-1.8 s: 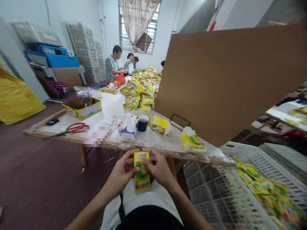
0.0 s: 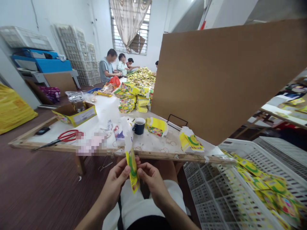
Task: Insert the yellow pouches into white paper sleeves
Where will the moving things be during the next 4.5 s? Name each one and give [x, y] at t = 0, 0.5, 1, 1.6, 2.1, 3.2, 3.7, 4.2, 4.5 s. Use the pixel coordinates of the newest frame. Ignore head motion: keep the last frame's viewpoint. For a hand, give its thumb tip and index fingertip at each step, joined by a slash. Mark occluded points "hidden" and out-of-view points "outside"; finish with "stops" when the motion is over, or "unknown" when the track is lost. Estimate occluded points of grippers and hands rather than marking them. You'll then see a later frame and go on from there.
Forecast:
yellow printed carton sleeve: [131, 165] [134, 169] [140, 179] [135, 177] [139, 173] hidden hidden hidden hidden
yellow printed carton sleeve: [192, 141] [192, 141] [192, 141] [192, 141] [192, 141] [193, 139] [194, 135] [131, 165] [133, 165]
left hand: [130, 165]/[134, 156] [135, 166]/[134, 164] [140, 178]/[135, 162] [138, 171]/[136, 157] [139, 170]/[139, 157] [132, 166]/[134, 160] [135, 167]/[137, 160] [130, 164]/[134, 157] [132, 162]/[132, 158]
right hand: [138, 170]/[138, 171] [139, 168]/[145, 175] [145, 166]/[143, 160] [143, 165]/[140, 157] [140, 160]/[136, 157] [200, 144]/[203, 147] [195, 141]/[195, 146] [139, 165]/[138, 169] [139, 166]/[139, 173]

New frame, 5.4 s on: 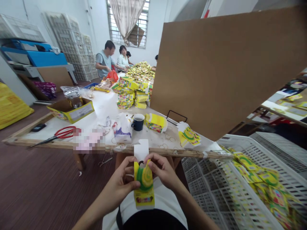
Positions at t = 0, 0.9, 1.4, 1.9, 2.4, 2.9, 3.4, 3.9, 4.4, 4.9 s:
yellow printed carton sleeve: [143, 179] [140, 175] [204, 149] hidden hidden hidden hidden hidden hidden hidden
yellow printed carton sleeve: [189, 135] [189, 135] [189, 135] [162, 149] [131, 165] [133, 175] [130, 170] [137, 171] [142, 180] [138, 178]
left hand: [143, 181]/[139, 164] [140, 174]/[139, 155] [137, 168]/[136, 152] [136, 166]/[137, 159] [130, 164]/[136, 154] [135, 169]/[143, 164] [133, 163]/[138, 161] [136, 172]/[134, 152] [142, 179]/[135, 156] [139, 173]/[140, 156]
right hand: [148, 163]/[145, 163] [140, 166]/[141, 155] [202, 146]/[202, 144] unknown

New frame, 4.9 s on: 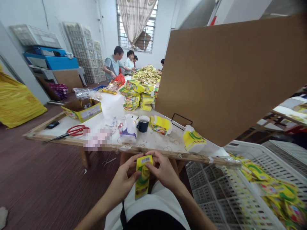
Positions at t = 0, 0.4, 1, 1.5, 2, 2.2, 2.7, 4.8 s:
yellow printed carton sleeve: [143, 176] [148, 180] hidden hidden hidden hidden hidden hidden
yellow printed carton sleeve: [194, 137] [194, 137] [193, 137] [153, 154] [136, 162] [138, 161] [143, 163] hidden
left hand: [144, 171]/[145, 155] [146, 171]/[145, 156] [140, 165]/[140, 156] [139, 162]/[141, 153] [135, 157]/[139, 152] [136, 157]/[138, 155] [138, 160]/[136, 146] [139, 166]/[138, 154]
right hand: [145, 164]/[145, 156] [148, 162]/[145, 158] [206, 131]/[207, 132] [161, 154]/[160, 151] [141, 165]/[141, 164] [141, 162]/[145, 167] [147, 157]/[145, 145] unknown

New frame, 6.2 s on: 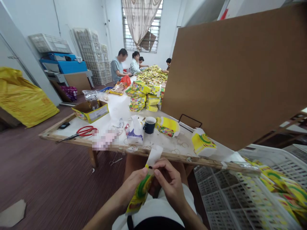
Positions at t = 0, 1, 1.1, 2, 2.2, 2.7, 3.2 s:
yellow printed carton sleeve: [142, 185] [151, 165] [151, 165] [151, 168] [153, 171] [155, 182] [153, 183]
left hand: [148, 166]/[154, 187] [152, 171]/[150, 155] [152, 172]/[152, 158] [149, 169]/[144, 156] [150, 173]/[146, 154] [153, 179]/[151, 160] [152, 178]/[152, 159]
right hand: [156, 171]/[154, 169] [154, 166]/[152, 161] [153, 167]/[153, 164] [157, 165]/[155, 157] [160, 166]/[158, 156] [164, 164]/[158, 161] [154, 171]/[153, 161]

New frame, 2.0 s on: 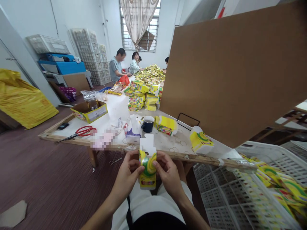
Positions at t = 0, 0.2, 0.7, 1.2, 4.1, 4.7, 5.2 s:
yellow printed carton sleeve: [148, 165] [150, 168] [152, 178] [150, 180] hidden hidden hidden
yellow printed carton sleeve: [201, 139] [201, 139] [201, 139] [201, 139] [200, 139] [155, 151] [142, 167]
left hand: [146, 166]/[142, 154] [147, 170]/[144, 152] [150, 175]/[148, 158] [149, 174]/[149, 157] unknown
right hand: [153, 162]/[152, 155] [157, 163]/[155, 153] [161, 161]/[154, 159] [151, 168]/[150, 158] [204, 137]/[210, 140] [164, 155]/[161, 154] [149, 169]/[149, 163]

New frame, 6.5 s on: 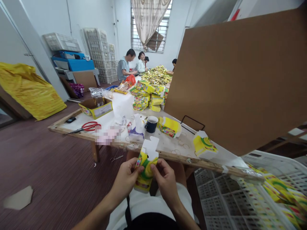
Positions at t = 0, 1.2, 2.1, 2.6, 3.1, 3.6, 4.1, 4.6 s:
yellow printed carton sleeve: [146, 167] [149, 174] hidden hidden hidden hidden hidden hidden
yellow printed carton sleeve: [205, 143] [205, 143] [205, 143] [208, 138] [143, 163] [145, 169] [144, 167] [150, 163]
left hand: [148, 166]/[148, 165] [148, 174]/[149, 156] [145, 164]/[146, 156] [145, 164]/[146, 159] [145, 163]/[145, 157] [143, 160]/[149, 163] [144, 160]/[148, 159] [146, 164]/[140, 149]
right hand: [151, 165]/[150, 166] [157, 164]/[152, 158] unknown

